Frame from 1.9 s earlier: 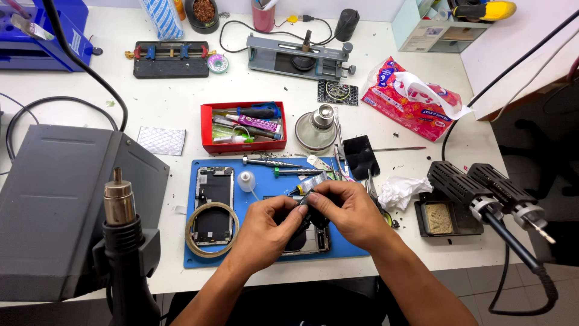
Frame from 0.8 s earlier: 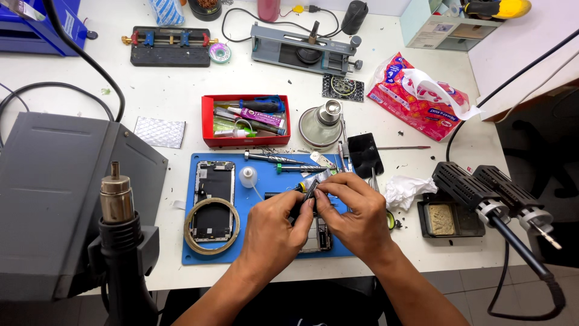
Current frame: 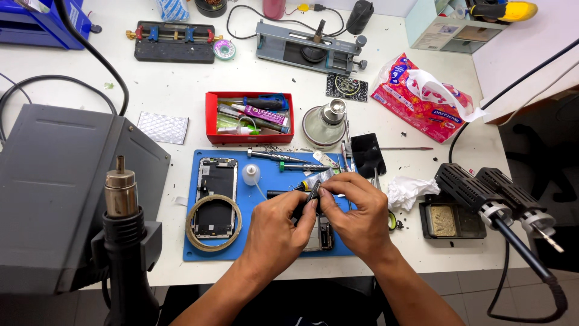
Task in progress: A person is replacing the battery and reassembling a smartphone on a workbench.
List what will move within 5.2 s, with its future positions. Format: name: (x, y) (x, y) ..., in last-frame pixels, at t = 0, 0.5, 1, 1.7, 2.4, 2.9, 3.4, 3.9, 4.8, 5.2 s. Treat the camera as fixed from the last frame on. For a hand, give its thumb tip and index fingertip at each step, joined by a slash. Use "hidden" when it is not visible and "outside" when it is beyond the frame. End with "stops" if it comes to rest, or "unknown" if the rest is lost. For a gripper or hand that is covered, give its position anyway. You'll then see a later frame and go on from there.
black L-shaped phone battery: (308, 199) (308, 199) (308, 199) (311, 198) (314, 197) (315, 195) (317, 198) (321, 195) (327, 198) (327, 198)
left hand: (313, 203)/(308, 212) (314, 203)/(309, 211) (313, 203)/(308, 211) (314, 204)/(310, 208) (316, 204)/(312, 210) (317, 203)/(312, 209) (319, 205)/(314, 210) (322, 204)/(318, 206) (329, 205)/(321, 214) (327, 206)/(324, 208)
right hand: (322, 189)/(322, 189) (322, 190)/(322, 188) (320, 191)/(319, 189) (324, 191)/(323, 187) (325, 190)/(325, 189) (325, 190)/(324, 188) (328, 191)/(327, 189) (334, 190)/(332, 187) (338, 193)/(336, 189) (338, 195)/(337, 188)

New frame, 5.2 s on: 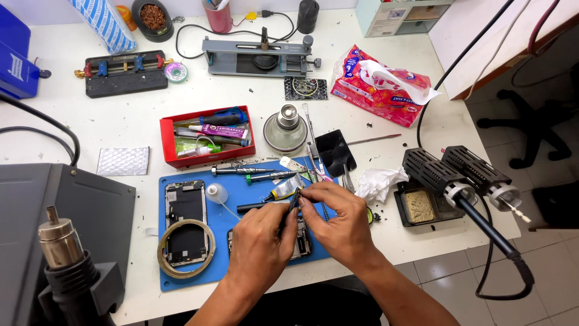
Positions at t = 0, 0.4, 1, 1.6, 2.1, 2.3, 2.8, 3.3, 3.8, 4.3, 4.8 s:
black L-shaped phone battery: (292, 205) (292, 205) (288, 203) (269, 200) (273, 202) (276, 202) (281, 200) (280, 197) stops
long green metal tweezers: hidden (318, 185) (318, 185) (318, 185) (309, 177) (311, 176) (315, 181) (313, 192) (325, 208) (287, 228) (281, 231)
white adhesive backing strip: hidden hidden hidden (273, 191) (280, 193) (283, 191) (287, 189) (285, 186) (287, 183) (283, 182) (281, 184)
left hand: (294, 214)/(291, 216) (293, 214)/(290, 217) (288, 210)/(286, 215) (263, 206)/(263, 215) (269, 208)/(268, 214) (271, 207)/(271, 215) (277, 203)/(275, 217) (275, 198)/(274, 216) (276, 195)/(277, 212) (273, 196)/(276, 211) (272, 200)/(275, 212)
right hand: (303, 200)/(301, 194) (302, 199)/(300, 196) (313, 201)/(308, 192) (329, 187)/(329, 179) (312, 188)/(315, 170) (318, 181)/(318, 173) (325, 183)/(318, 178) (338, 179)/(327, 164) (322, 200)/(314, 185) (288, 218)/(288, 204) (283, 214)/(282, 202)

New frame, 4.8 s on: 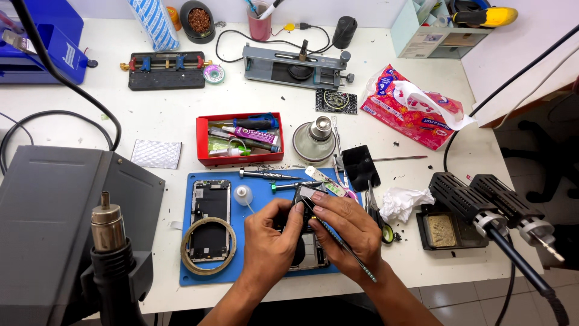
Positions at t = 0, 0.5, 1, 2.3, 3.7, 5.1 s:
long green metal tweezers: (340, 239) (338, 246) (335, 252) (384, 225) (349, 264) (334, 270)
white adhesive backing strip: (309, 192) (309, 195) (311, 195) (359, 181) (331, 199) (331, 199)
left hand: (301, 206)/(302, 219) (301, 209)/(302, 221) (303, 209)/(301, 224) (296, 198)/(305, 204) (293, 197)/(303, 187) (289, 200)/(301, 187)
right hand: (313, 221)/(314, 210) (312, 222)/(311, 214) (312, 222)/(310, 216) (370, 199)/(371, 193) (324, 253)/(321, 241) (313, 252)/(311, 236)

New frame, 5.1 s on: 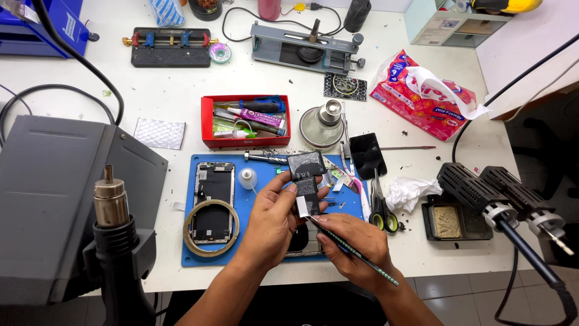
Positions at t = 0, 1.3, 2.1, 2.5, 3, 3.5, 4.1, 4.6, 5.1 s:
black L-shaped phone battery: (307, 180) (307, 179) (302, 176) (298, 176) (295, 176) stops
long green metal tweezers: (353, 251) (355, 247) (355, 246) (345, 247) stops
left hand: (297, 184)/(310, 172) (298, 184)/(310, 172) (293, 186)/(301, 169) (294, 190)/(293, 167) (292, 190)/(293, 168) (290, 192)/(286, 171) (288, 198)/(277, 179) (290, 194)/(288, 172) (289, 196)/(283, 177)
right hand: (320, 237)/(318, 221) (321, 234)/(320, 219) (324, 227)/(326, 216) (318, 219)/(317, 209) (311, 225)/(309, 211) stops

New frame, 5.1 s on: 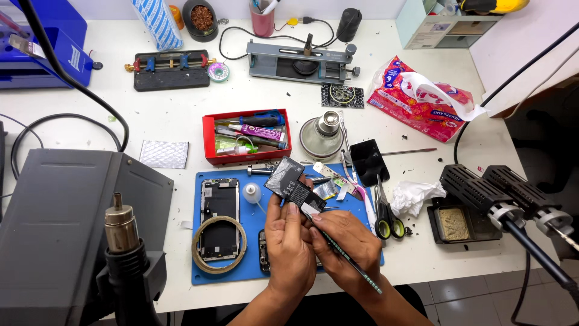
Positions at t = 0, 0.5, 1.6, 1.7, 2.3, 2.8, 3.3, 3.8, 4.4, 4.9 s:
black L-shaped phone battery: (294, 187) (294, 188) (293, 187) (294, 187) (293, 185) (292, 185) (287, 185) (292, 201) (298, 220) (309, 231)
long green metal tweezers: (345, 254) (344, 253) (333, 254) (334, 256) (347, 254) (349, 261) (375, 265) (375, 227) (330, 202) (330, 202)
white adhesive backing strip: (309, 210) (310, 210) (310, 209) (311, 209) (310, 208) (309, 208) (344, 204) (344, 191) hidden hidden
left hand: (292, 206)/(285, 188) (292, 205)/(291, 182) (290, 205)/(286, 184) (291, 205)/(283, 185) (293, 203)/(290, 181) (290, 206)/(282, 186) (287, 202)/(285, 178) (294, 221)/(294, 192) (294, 236)/(302, 207) (295, 249)/(316, 219)
right hand: (313, 232)/(313, 221) (316, 233)/(317, 221) (314, 230)/(313, 223) (315, 230)/(313, 223) (314, 232)/(316, 219) (314, 230)/(312, 222) (350, 226)/(350, 220) (367, 210)/(347, 198) (365, 204)/(344, 184) (306, 233)/(311, 223)

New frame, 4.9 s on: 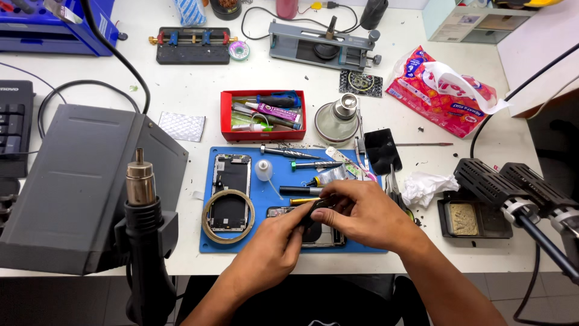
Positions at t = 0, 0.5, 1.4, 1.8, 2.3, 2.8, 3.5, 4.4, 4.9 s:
black L-shaped phone battery: (317, 213) (321, 220) (314, 231) stops
left hand: (301, 228)/(324, 202) (307, 236)/(322, 214) (301, 247)/(297, 237) (302, 248)/(296, 240) (296, 245)/(296, 233) (271, 234)/(275, 218) (285, 243)/(285, 228) (285, 244)/(282, 231) (279, 242)/(288, 232)
right hand: (313, 215)/(319, 206) (325, 227)/(322, 210) (318, 248)/(325, 226) (319, 248)/(325, 226) (319, 247)/(324, 226) (320, 246)/(323, 225) (320, 248)/(321, 226) (324, 247)/(321, 227) (323, 242)/(319, 227)

